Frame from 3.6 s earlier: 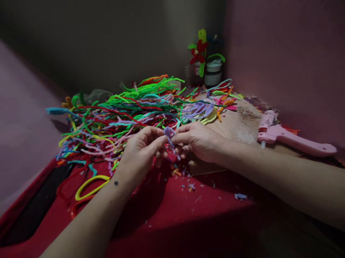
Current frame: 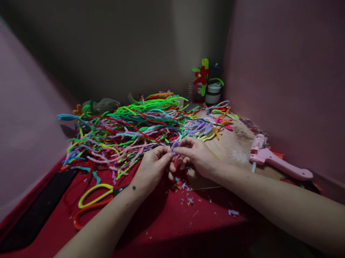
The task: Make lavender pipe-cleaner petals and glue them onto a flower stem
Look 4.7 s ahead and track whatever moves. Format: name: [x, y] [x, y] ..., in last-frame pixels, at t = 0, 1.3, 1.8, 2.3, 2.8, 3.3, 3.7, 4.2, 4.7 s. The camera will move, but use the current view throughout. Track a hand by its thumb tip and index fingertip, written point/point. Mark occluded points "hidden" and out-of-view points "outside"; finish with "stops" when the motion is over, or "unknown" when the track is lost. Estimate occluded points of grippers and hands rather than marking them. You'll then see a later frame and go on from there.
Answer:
lavender pipe-cleaner petal: [175, 147] [177, 148] [176, 150] [176, 151] [173, 144] [169, 151] [168, 154] [169, 153] [173, 147]
left hand: [177, 153]/[174, 157] [177, 155]/[174, 158] [177, 156]/[173, 159] [178, 156]/[172, 160] [174, 151]/[173, 158] [170, 149]/[172, 145] [171, 150]/[168, 160] [173, 153]/[170, 162] [171, 145]/[171, 151]
right hand: [174, 149]/[178, 148] [178, 153]/[180, 146] [175, 150]/[176, 152] [175, 145]/[179, 152] [172, 149]/[172, 159] [167, 159]/[177, 168] [168, 163]/[176, 170] [173, 163]/[180, 169] [172, 155]/[178, 160]

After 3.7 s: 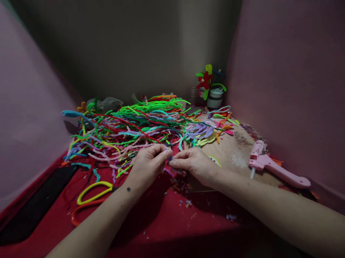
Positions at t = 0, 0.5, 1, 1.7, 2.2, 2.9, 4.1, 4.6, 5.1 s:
lavender pipe-cleaner petal: [169, 155] [170, 154] [174, 149] [179, 147] [172, 150] [170, 152] [170, 154] [172, 154] [173, 153]
left hand: [173, 151]/[169, 161] [175, 154]/[171, 163] [173, 147]/[173, 152] [185, 162]/[180, 166] [173, 152]/[174, 152] [175, 155]/[175, 158] [178, 155]/[172, 154] [175, 155]/[172, 154] [166, 146]/[166, 147]
right hand: [169, 164]/[177, 171] [174, 164]/[180, 171] [173, 156]/[179, 161] [174, 154]/[179, 157] [172, 157]/[181, 163] [171, 164]/[179, 170] [174, 162]/[179, 170] [176, 163]/[180, 169] [175, 159]/[182, 165]

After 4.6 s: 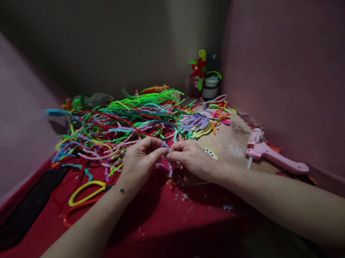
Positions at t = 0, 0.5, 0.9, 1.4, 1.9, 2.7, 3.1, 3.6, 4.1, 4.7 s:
lavender pipe-cleaner petal: [165, 148] [166, 147] [168, 146] [172, 146] [171, 146] [190, 119] stops
thin dark green stem: hidden hidden hidden hidden hidden [207, 114] [207, 114] [199, 113] [195, 104] [190, 84]
left hand: [168, 149]/[165, 148] [157, 140]/[158, 141] [170, 149]/[168, 151] [175, 155]/[172, 159] [174, 156]/[163, 162] [193, 119]/[188, 126] [190, 119]/[187, 125] [184, 114]/[183, 116] [185, 106]/[183, 109] [179, 89]/[176, 92]
right hand: [169, 157]/[174, 163] [168, 153]/[175, 159] [169, 155]/[173, 159] [171, 142]/[174, 145] [173, 137]/[175, 140] [158, 169]/[164, 172] [158, 169]/[163, 171] [157, 170]/[163, 171] [155, 172]/[160, 171] [155, 173]/[160, 171]

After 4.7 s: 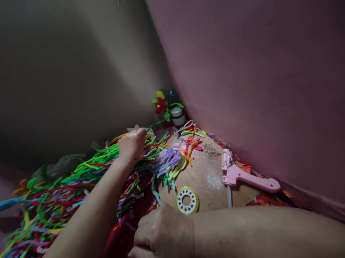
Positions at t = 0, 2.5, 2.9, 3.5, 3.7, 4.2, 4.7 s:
right hand: outside/[138, 252] outside outside [113, 222]/[131, 233] [116, 237]/[113, 244] [112, 217]/[113, 216] [115, 191]/[120, 191]

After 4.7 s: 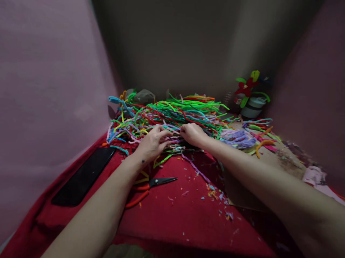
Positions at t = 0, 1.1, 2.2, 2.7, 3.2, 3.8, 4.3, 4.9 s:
flower stem with cream stamens: hidden hidden [139, 116] [160, 123] [199, 122] [212, 126] [213, 134] [213, 139]
left hand: [171, 141]/[174, 136] [154, 147]/[162, 150] [149, 118]/[151, 120] [170, 125]/[170, 130] [207, 131]/[206, 129] [215, 134]/[217, 134] [215, 142]/[215, 142] [215, 147]/[214, 149]
right hand: [182, 132]/[181, 135] [181, 137]/[179, 139] [180, 134]/[176, 134] [178, 155]/[176, 158] [202, 159]/[205, 165] [208, 167]/[213, 176] [256, 134]/[246, 132] [253, 132]/[246, 133]

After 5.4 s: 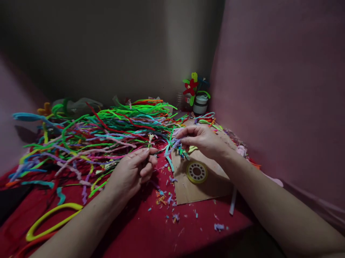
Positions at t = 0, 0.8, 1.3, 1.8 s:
lavender pipe-cleaner petal: [177, 142] [167, 158] [169, 161] [165, 151]
flower stem with cream stamens: [150, 143] [159, 149] [160, 149] [152, 146]
left hand: [152, 151]/[157, 152] [166, 163]/[164, 167] [167, 165]/[167, 167] [162, 161]/[159, 162]
right hand: [180, 141]/[178, 140] [167, 153]/[169, 152] [169, 155]/[170, 153] [203, 146]/[197, 143]

